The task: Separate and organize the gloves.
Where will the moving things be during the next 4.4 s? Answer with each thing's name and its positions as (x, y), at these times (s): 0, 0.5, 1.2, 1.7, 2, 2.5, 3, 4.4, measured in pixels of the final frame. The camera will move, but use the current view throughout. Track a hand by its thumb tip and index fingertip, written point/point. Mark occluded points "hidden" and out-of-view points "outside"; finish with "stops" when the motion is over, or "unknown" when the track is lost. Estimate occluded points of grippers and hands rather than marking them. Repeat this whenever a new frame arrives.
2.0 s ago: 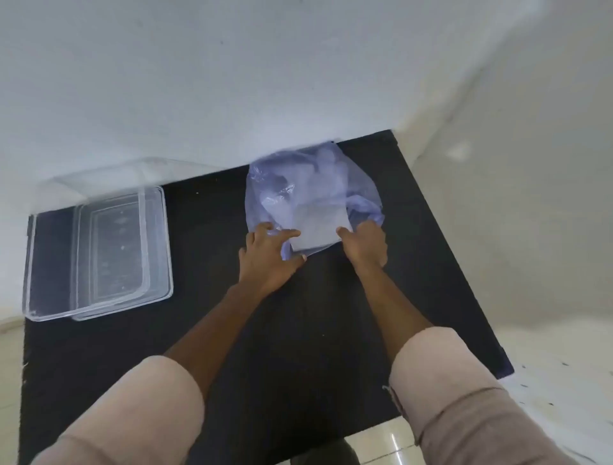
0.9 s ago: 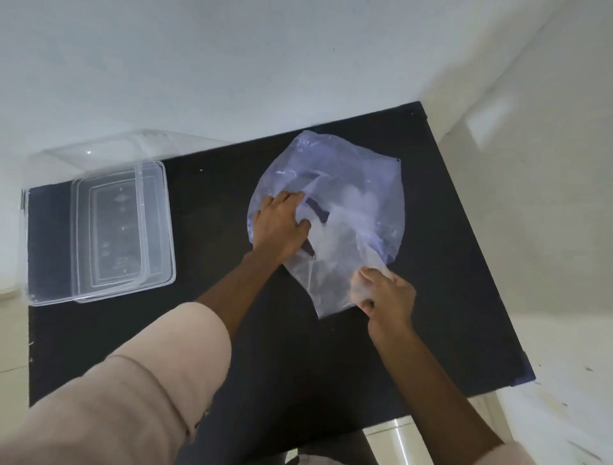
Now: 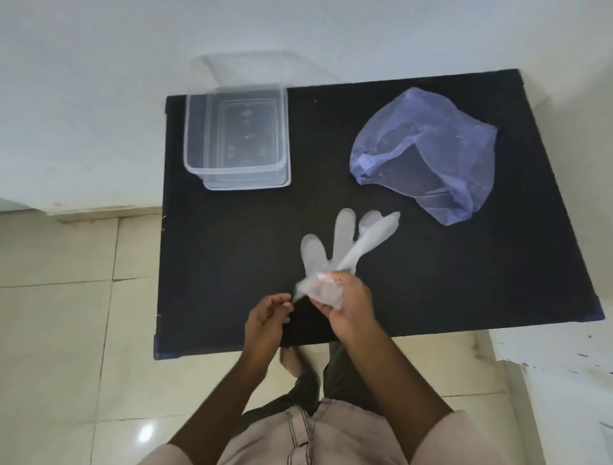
transparent plastic glove: (345, 259) (326, 274) (333, 268) (332, 271) (333, 271) (332, 268) (338, 265) (395, 244)
transparent plastic glove: (341, 259) (326, 273) (333, 267) (333, 269) (334, 269) (321, 276) (328, 280) (328, 280)
left hand: (287, 308)/(293, 302) (272, 294)/(299, 306) (268, 299)/(296, 308) (283, 304)/(299, 310) (295, 314)/(301, 312) (277, 314)/(274, 307) (311, 336)/(295, 295) (315, 334)/(297, 296)
right hand: (320, 277)/(322, 274) (327, 304)/(329, 304) (284, 306)/(295, 303) (295, 304)/(298, 309) (300, 302)/(300, 310) (314, 289)/(319, 299) (313, 284)/(320, 288) (440, 201)/(442, 207)

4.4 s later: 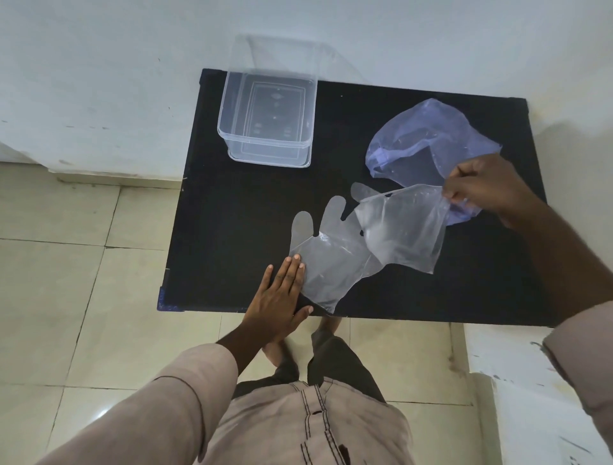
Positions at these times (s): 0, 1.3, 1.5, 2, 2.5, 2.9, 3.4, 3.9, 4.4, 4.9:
transparent plastic glove: (402, 225) (448, 264) (454, 222) (457, 176) (461, 190) (438, 203) (335, 223) (258, 196) (263, 164) (260, 156)
left hand: (314, 305)/(300, 270) (434, 203)/(435, 178) (449, 167)/(451, 154) (457, 143)/(440, 141) (416, 199)/(425, 147) (387, 212)/(404, 182) (265, 217)/(297, 156) (180, 175)/(165, 171) (203, 218)/(224, 190) (179, 155)/(204, 69)
right hand: (449, 190)/(449, 196) (442, 163)/(451, 167) (538, 154)/(522, 99) (458, 200)/(487, 173) (509, 175)/(499, 177) (495, 128)/(487, 145) (384, 78)/(379, 102) (305, 75)/(314, 97) (305, 62)/(303, 78) (297, 75)/(292, 89)

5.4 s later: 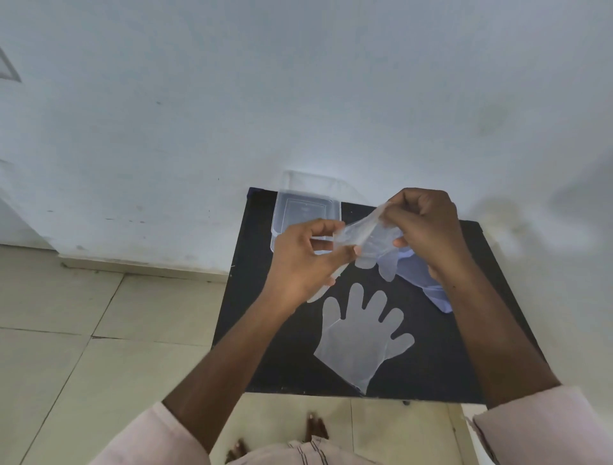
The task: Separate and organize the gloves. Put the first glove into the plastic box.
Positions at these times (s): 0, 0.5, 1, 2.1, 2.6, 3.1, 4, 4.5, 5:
transparent plastic glove: (366, 240) (341, 248) (331, 236) (323, 143) (312, 184) (322, 166) (320, 163) (325, 120) (319, 170)
left hand: (360, 243)/(347, 223) (319, 216)/(326, 223) (306, 178)/(312, 190) (310, 110)/(315, 113) (301, 180)/(304, 182) (310, 129)/(313, 137) (309, 131)/(311, 137) (314, 98)/(319, 102) (301, 180)/(304, 185)
right hand: (391, 213)/(382, 217) (372, 221)/(368, 227) (363, 185)/(360, 188) (351, 125)/(346, 128) (335, 186)/(330, 189) (348, 144)/(342, 145) (348, 138)/(342, 139) (354, 113)/(348, 110) (334, 185)/(327, 190)

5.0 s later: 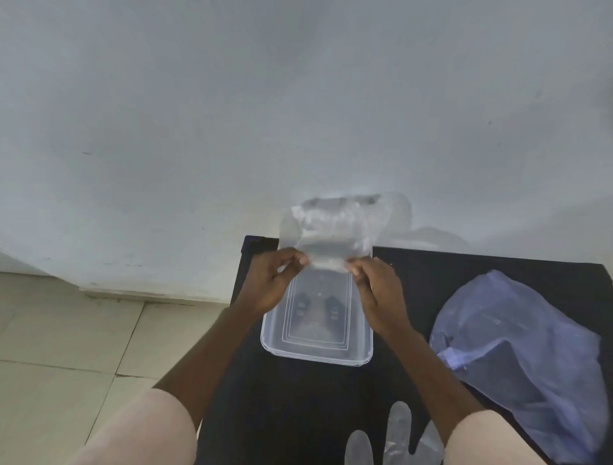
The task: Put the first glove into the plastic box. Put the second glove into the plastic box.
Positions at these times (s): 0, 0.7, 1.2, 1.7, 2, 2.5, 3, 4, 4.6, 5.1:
transparent plastic glove: (333, 233) (324, 285) (322, 303) (319, 318) stops
transparent plastic glove: (399, 451) (399, 451) (399, 451) (399, 451) (399, 451) (399, 451) outside outside (420, 464) outside
left hand: (303, 258)/(309, 264) (303, 335)/(301, 330) (299, 342)/(292, 336) (326, 299)/(333, 293) (365, 375)/(375, 369) outside outside outside outside outside
right hand: (357, 267)/(348, 268) (345, 334)/(341, 328) (350, 342)/(356, 344) (360, 313)/(355, 291) (385, 376)/(377, 369) outside outside outside outside outside

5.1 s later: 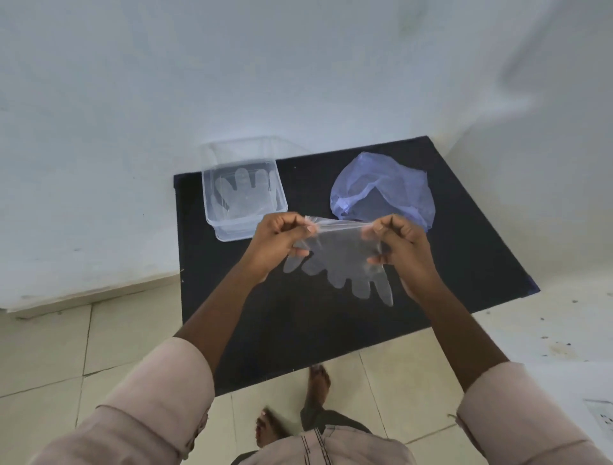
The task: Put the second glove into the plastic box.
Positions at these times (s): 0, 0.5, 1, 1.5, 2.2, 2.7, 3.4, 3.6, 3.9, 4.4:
transparent plastic glove: (343, 255) (315, 219) (296, 220) (273, 210) (234, 133) (233, 117) (245, 191) stops
left hand: (310, 227)/(316, 229) (279, 202)/(280, 188) (249, 180)/(259, 187) (221, 161)/(232, 174) (188, 87)/(198, 90) (195, 103)/(206, 111) (228, 200)/(229, 211) (231, 204)/(229, 216) (231, 205)/(227, 218) (229, 181)/(231, 179)
right hand: (376, 224)/(369, 228) (353, 178)/(341, 188) (320, 180)/(307, 185) (293, 158)/(282, 169) (253, 80)/(239, 83) (256, 93)/(247, 97) (262, 197)/(262, 201) (260, 203)/(263, 207) (258, 200)/(265, 214) (260, 189)/(251, 181)

